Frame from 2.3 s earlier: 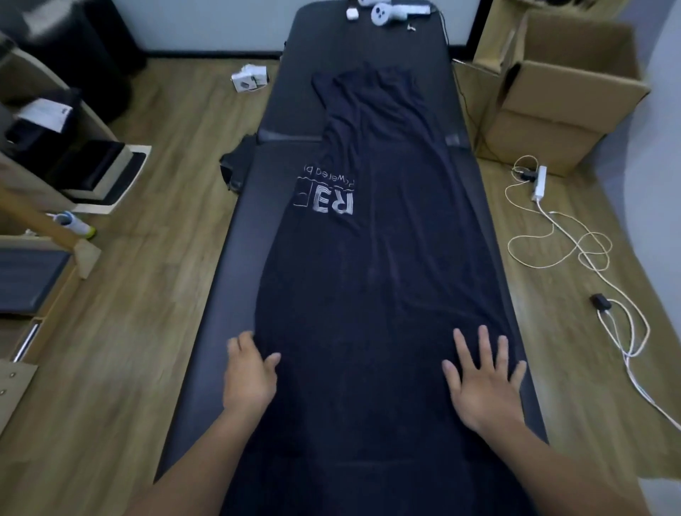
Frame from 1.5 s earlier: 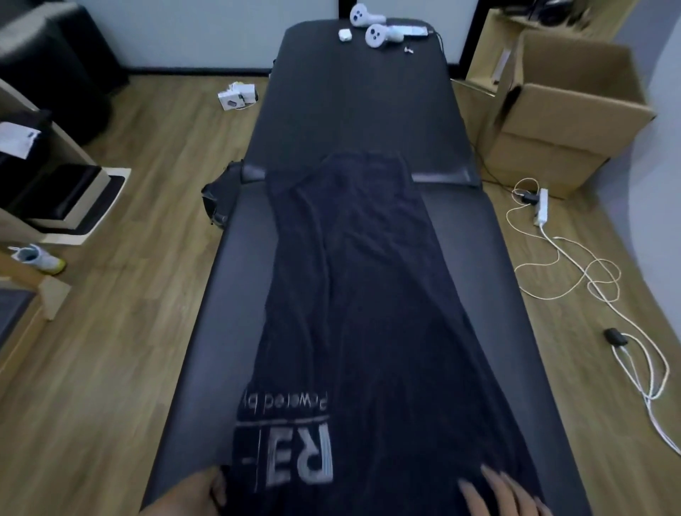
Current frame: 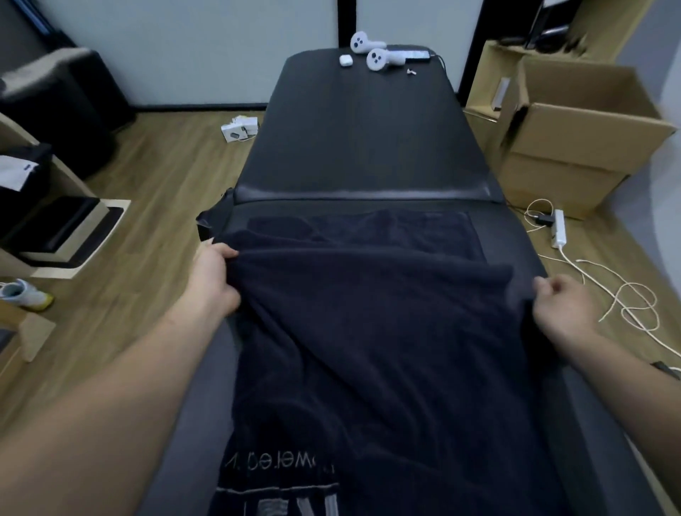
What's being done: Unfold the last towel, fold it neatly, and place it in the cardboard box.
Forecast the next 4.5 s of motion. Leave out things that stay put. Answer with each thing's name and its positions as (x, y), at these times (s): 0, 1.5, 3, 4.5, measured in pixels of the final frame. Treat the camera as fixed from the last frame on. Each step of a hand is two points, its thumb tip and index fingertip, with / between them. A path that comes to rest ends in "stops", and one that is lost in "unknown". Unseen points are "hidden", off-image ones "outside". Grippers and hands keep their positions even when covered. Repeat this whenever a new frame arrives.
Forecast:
dark navy towel with white logo: (378, 356) (374, 310) (381, 496) outside
left hand: (241, 260)/(244, 245) (303, 213)/(300, 194) (309, 394)/(292, 346) unknown
right hand: (531, 283)/(528, 296) (423, 221)/(433, 196) (468, 388)/(478, 335) unknown

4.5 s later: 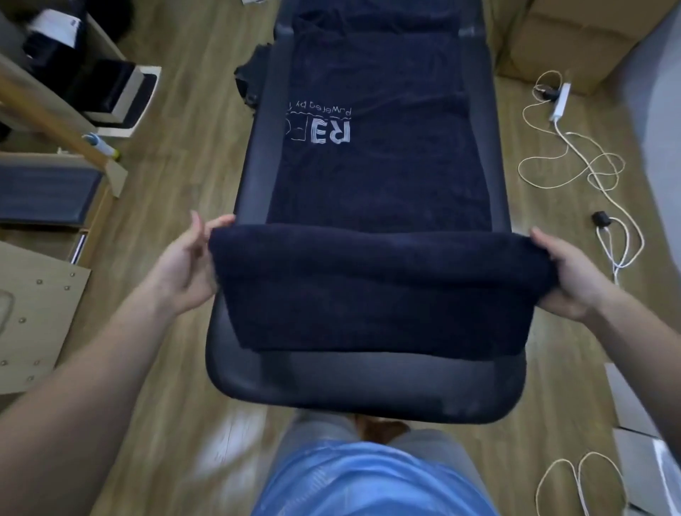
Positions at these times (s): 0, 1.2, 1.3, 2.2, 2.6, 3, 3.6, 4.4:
dark navy towel with white logo: (378, 213) (378, 206) (378, 206) (383, 195) (377, 206) (377, 207) (379, 258) (372, 247)
left hand: (208, 211)/(248, 224) (258, 373)/(276, 325) (253, 346)/(268, 319) (275, 254)/(274, 246) (270, 288)/(251, 274) (286, 369)/(300, 299) (249, 314)/(261, 309) (272, 291)/(254, 266)
right hand: (519, 238)/(489, 244) (475, 384)/(457, 332) (477, 369)/(465, 330) (491, 256)/(495, 254) (482, 281)/(488, 282) (446, 370)/(447, 306) (521, 338)/(504, 322) (474, 284)/(497, 250)

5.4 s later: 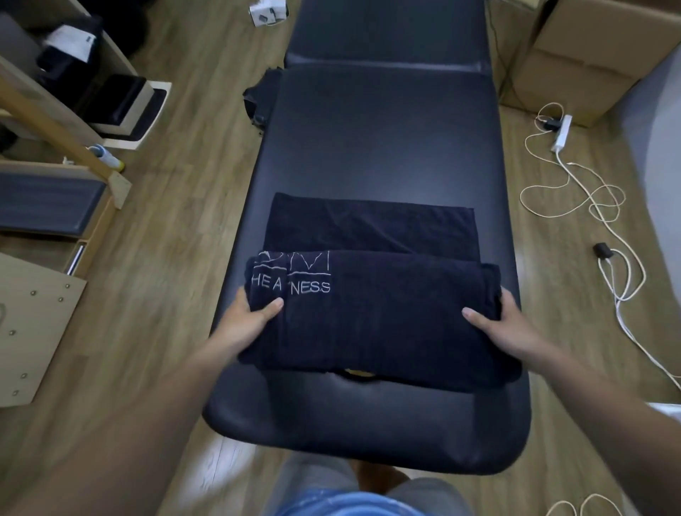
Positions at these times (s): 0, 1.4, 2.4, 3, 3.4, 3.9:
dark navy towel with white logo: (372, 298) (375, 266) (652, 245) outside outside outside
left hand: (281, 296)/(266, 283) (300, 276)/(268, 242) (555, 241)/(531, 229) outside outside/(649, 15) outside
right hand: (463, 305)/(485, 281) (445, 277)/(498, 253) outside outside outside outside

